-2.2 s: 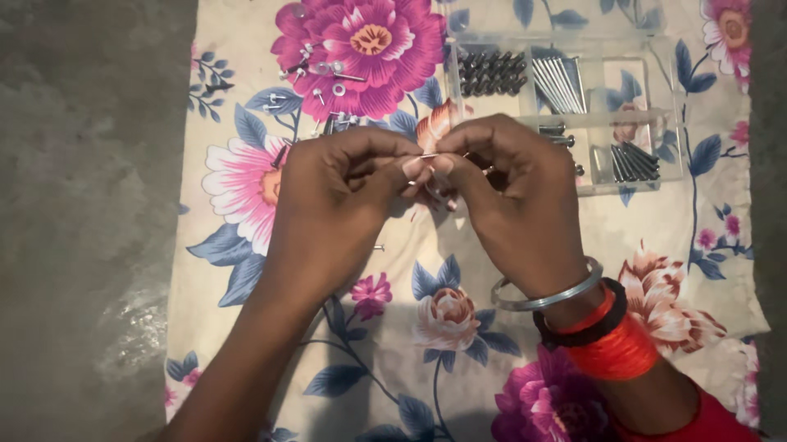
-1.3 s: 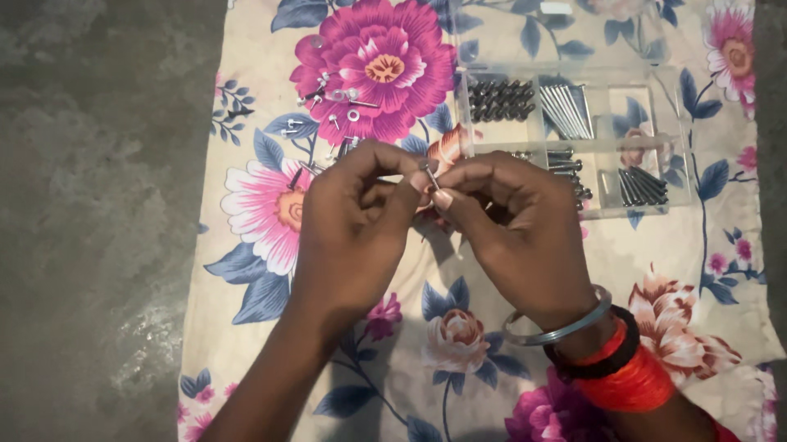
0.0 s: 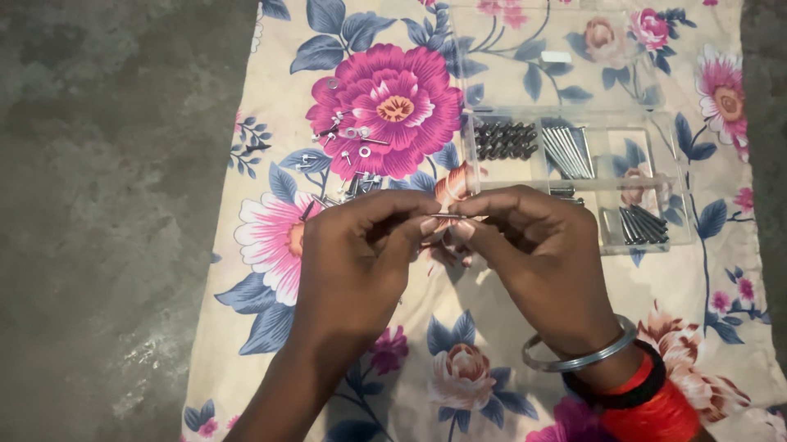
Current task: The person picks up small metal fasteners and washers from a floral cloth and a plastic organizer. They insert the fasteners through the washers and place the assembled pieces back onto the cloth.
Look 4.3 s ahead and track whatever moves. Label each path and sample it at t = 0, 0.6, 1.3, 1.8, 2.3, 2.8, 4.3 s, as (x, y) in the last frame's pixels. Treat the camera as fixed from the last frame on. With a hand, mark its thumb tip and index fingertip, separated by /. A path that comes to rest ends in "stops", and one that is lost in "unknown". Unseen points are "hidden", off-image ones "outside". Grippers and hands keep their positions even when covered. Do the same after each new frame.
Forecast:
thin silver screw: (448, 216) (443, 226) (441, 231) (444, 225) (440, 227) (441, 224) (457, 239)
left hand: (425, 224)/(436, 213) (425, 223)/(426, 235) (430, 214)/(421, 256) (435, 236)/(436, 234) (431, 244)/(436, 226) (434, 240)/(437, 227) (438, 241)/(463, 243)
right hand: (461, 230)/(458, 212) (462, 234)/(457, 214) (446, 241)/(445, 220) (455, 235)/(450, 223) (453, 238)/(447, 227) (455, 239)/(448, 222) (477, 233)/(466, 224)

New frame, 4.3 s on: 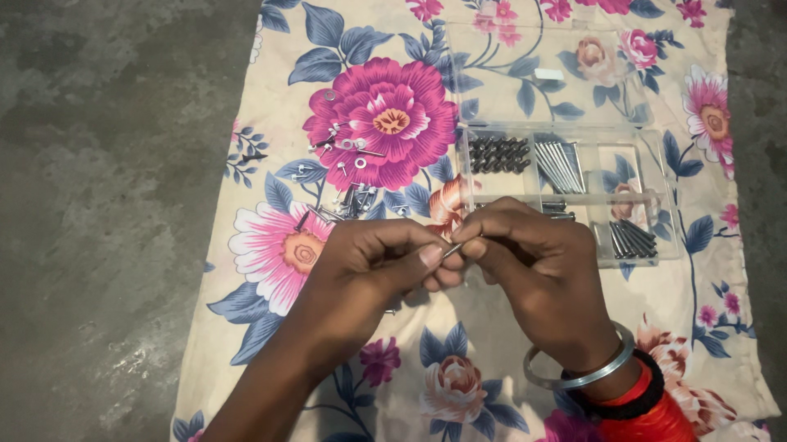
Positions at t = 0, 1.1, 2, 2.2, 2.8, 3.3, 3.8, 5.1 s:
thin silver screw: (451, 250) (436, 238) (445, 238) (444, 242) (451, 248) (678, 147) hidden hidden
left hand: (433, 253)/(457, 255) (423, 236)/(433, 228) (435, 251)/(450, 240) (431, 253)/(445, 248) (434, 245)/(437, 228) (399, 249)/(396, 236) (413, 258)/(404, 236) (411, 260)/(408, 239)
right hand: (471, 245)/(460, 237) (455, 250)/(445, 229) (437, 268)/(446, 217) (444, 268)/(445, 231) (458, 250)/(459, 227) (705, 158)/(702, 135) (641, 175)/(640, 170) (624, 202)/(611, 170)

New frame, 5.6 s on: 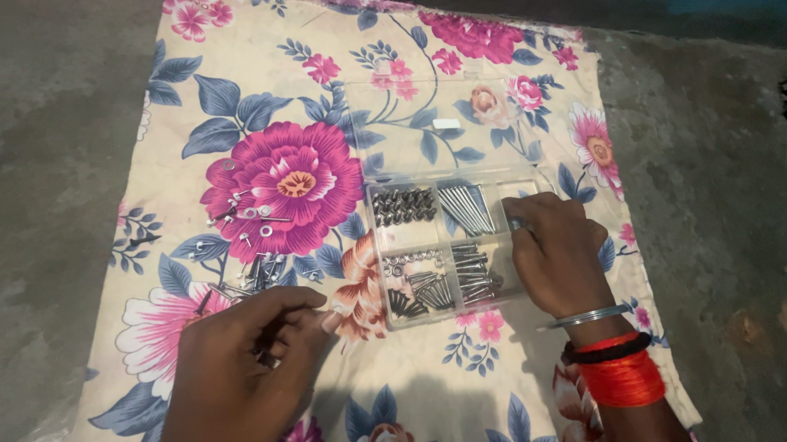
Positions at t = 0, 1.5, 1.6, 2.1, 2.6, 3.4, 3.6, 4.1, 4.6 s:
thin silver screw: hidden hidden hidden hidden hidden (301, 367) (301, 376) (318, 331) (328, 318)
left hand: (324, 329)/(320, 307) (263, 332)/(279, 312) (263, 322)/(275, 309) (262, 330)/(258, 312) (273, 324)/(260, 315) (274, 330)/(260, 310) (271, 318)/(265, 299) (305, 323)/(311, 321) (320, 312)/(329, 296)
right hand: (522, 237)/(508, 207) (317, 426)/(295, 418) (324, 407)/(301, 401) (317, 391)/(311, 382) (317, 408)/(308, 391) (316, 407)/(308, 385) (330, 386)/(326, 379) (325, 347)/(328, 324) (331, 331)/(332, 317)

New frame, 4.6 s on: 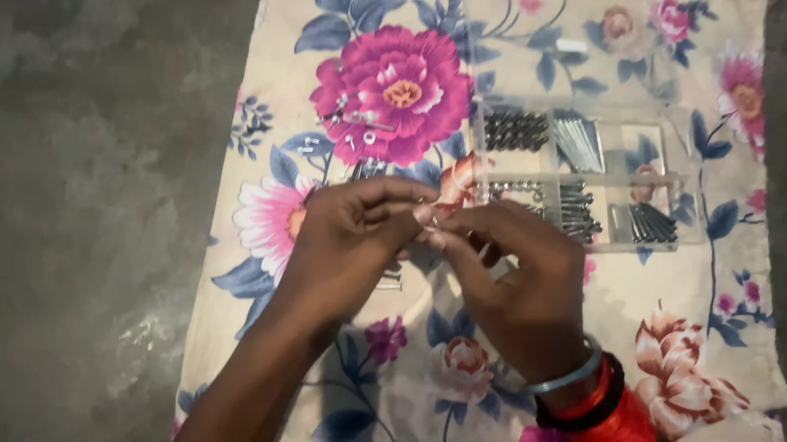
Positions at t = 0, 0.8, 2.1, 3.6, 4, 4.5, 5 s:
left hand: (427, 216)/(435, 204) (425, 215)/(442, 198) (426, 206)/(423, 238) (429, 211)/(437, 237) (429, 200)/(439, 227) (430, 206)/(442, 218) (432, 210)/(437, 221)
right hand: (438, 236)/(441, 222) (441, 239)/(439, 211) (449, 238)/(449, 219) (455, 254)/(462, 225) (454, 243)/(445, 218) (468, 236)/(456, 216) (461, 238)/(445, 224)

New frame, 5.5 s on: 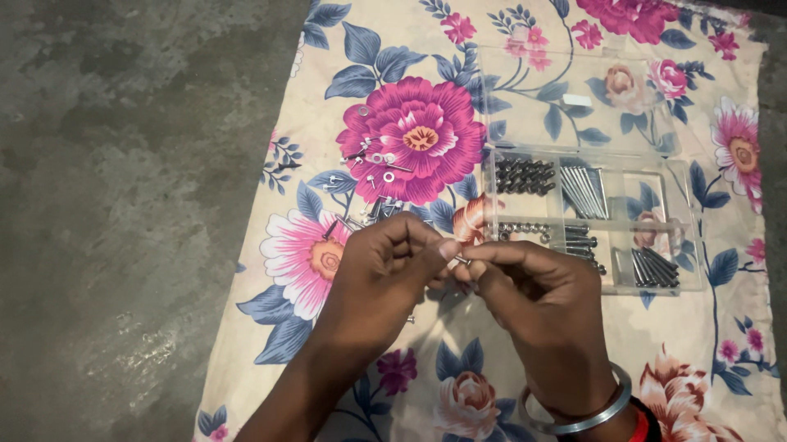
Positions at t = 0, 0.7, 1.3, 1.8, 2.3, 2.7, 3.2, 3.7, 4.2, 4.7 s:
thin silver screw: (462, 259) (466, 251) (474, 250) (477, 256) (475, 255) (482, 252) (473, 249) (476, 248) (479, 253) (471, 254)
left hand: (452, 248)/(451, 259) (453, 252)/(464, 262) (460, 260)/(469, 254) (463, 260)/(477, 252) (464, 264)/(475, 255) (461, 259)/(474, 252) (453, 250)/(464, 246) (461, 255)/(467, 246) (464, 260)/(466, 267) (458, 248)/(458, 267)
right hand: (476, 271)/(462, 252) (480, 263)/(466, 246) (480, 262)/(476, 242) (482, 266)/(485, 246) (485, 264)/(486, 240) (488, 261)/(492, 236) (490, 257)/(493, 241) (492, 259)/(500, 240) (499, 253)/(497, 231) (496, 251)/(488, 245)

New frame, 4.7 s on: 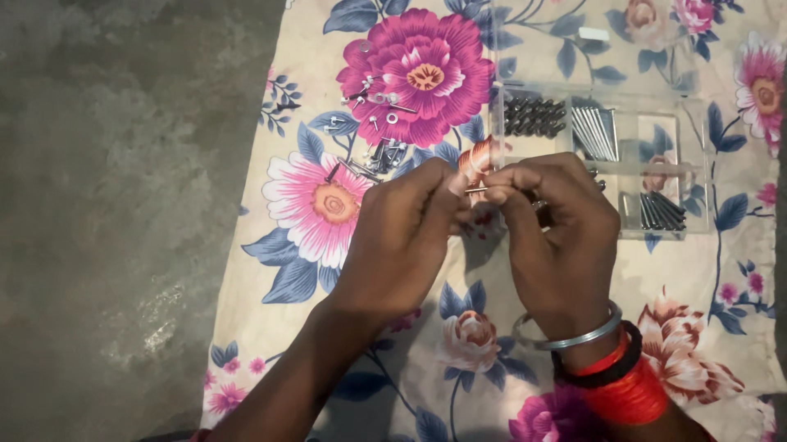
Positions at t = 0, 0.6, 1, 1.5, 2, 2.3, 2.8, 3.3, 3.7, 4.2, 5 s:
thin silver screw: (477, 189) (475, 195) (473, 187) (480, 185) (481, 186) (482, 188) (483, 190) (488, 193) (487, 193) (482, 188) (731, 137)
left hand: (464, 181)/(462, 202) (464, 186)/(454, 219) (454, 173)/(462, 216) (464, 181)/(477, 205) (460, 179)/(472, 205) (460, 180)/(475, 207) (463, 183)/(474, 213) (468, 189)/(479, 214) (468, 189)/(478, 215) (466, 185)/(473, 202) (453, 182)/(452, 205)
right hand: (503, 187)/(495, 181) (497, 189)/(488, 189) (489, 196)/(477, 179) (490, 196)/(485, 177) (503, 196)/(491, 178) (503, 193)/(486, 179) (505, 190)/(490, 184) (509, 192)/(492, 190) (509, 196)/(490, 191) (502, 194)/(485, 184) (734, 141)/(742, 131)

